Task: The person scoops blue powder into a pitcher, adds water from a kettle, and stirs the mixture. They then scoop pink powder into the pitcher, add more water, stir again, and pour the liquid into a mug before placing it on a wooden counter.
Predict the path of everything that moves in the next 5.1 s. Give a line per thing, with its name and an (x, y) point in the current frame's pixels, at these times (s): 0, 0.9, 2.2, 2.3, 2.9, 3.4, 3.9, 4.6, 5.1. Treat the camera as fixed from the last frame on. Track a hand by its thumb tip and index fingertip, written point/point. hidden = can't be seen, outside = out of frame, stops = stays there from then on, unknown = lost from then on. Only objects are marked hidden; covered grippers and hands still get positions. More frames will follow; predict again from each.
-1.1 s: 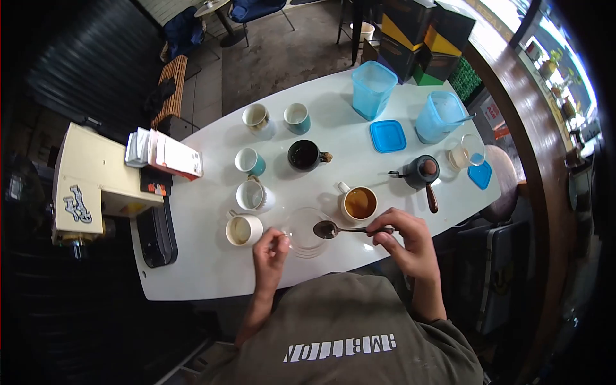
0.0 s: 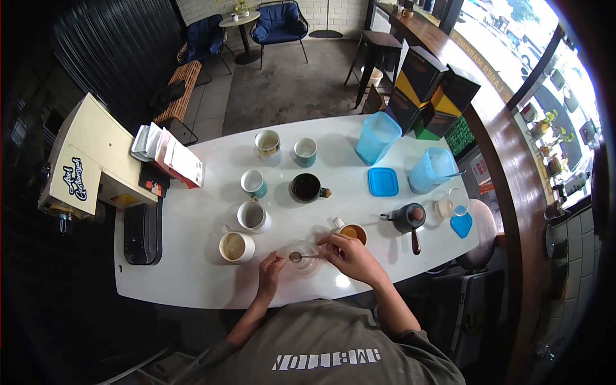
white mug with gold handle: (268, 146) (268, 146) (347, 159) (358, 171) (359, 200) stops
teal cup with white interior: (305, 151) (305, 151) (305, 151) (305, 151) (305, 151) (305, 151) (310, 157) (340, 165) (340, 165)
black mug: (306, 188) (306, 188) (306, 188) (306, 188) (306, 188) (306, 188) (306, 188) (306, 188) (297, 179)
left hand: (283, 259)/(282, 264) (287, 273)/(268, 257) (273, 272)/(270, 257) (273, 271)/(269, 257) (272, 270)/(270, 258) (274, 270)/(269, 257) stops
right hand: (324, 251)/(322, 242) (298, 174)/(294, 161) (347, 167)/(340, 131) (358, 180)/(353, 145) (357, 209)/(356, 182) (334, 170)/(328, 140) (318, 162)/(302, 146) (316, 192)/(296, 161) (306, 190)/(284, 169)

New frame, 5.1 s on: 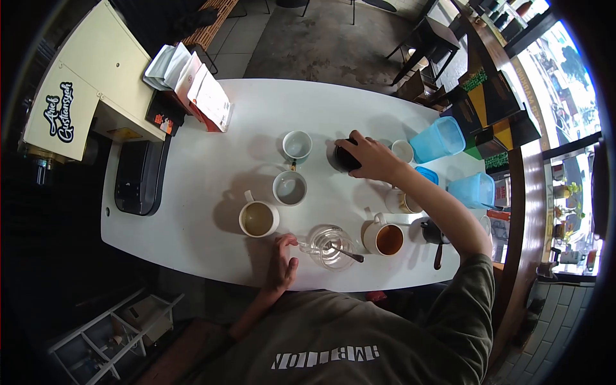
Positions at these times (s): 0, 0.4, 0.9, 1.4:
black mug: (347, 156) (333, 133) stops
left hand: (298, 258)/(292, 235) (297, 258)/(292, 235) (295, 255)/(293, 236) (296, 266)/(291, 265)
right hand: (355, 172)/(338, 141) (341, 147)/(323, 116) (412, 254)/(413, 250) (381, 334)/(386, 332)

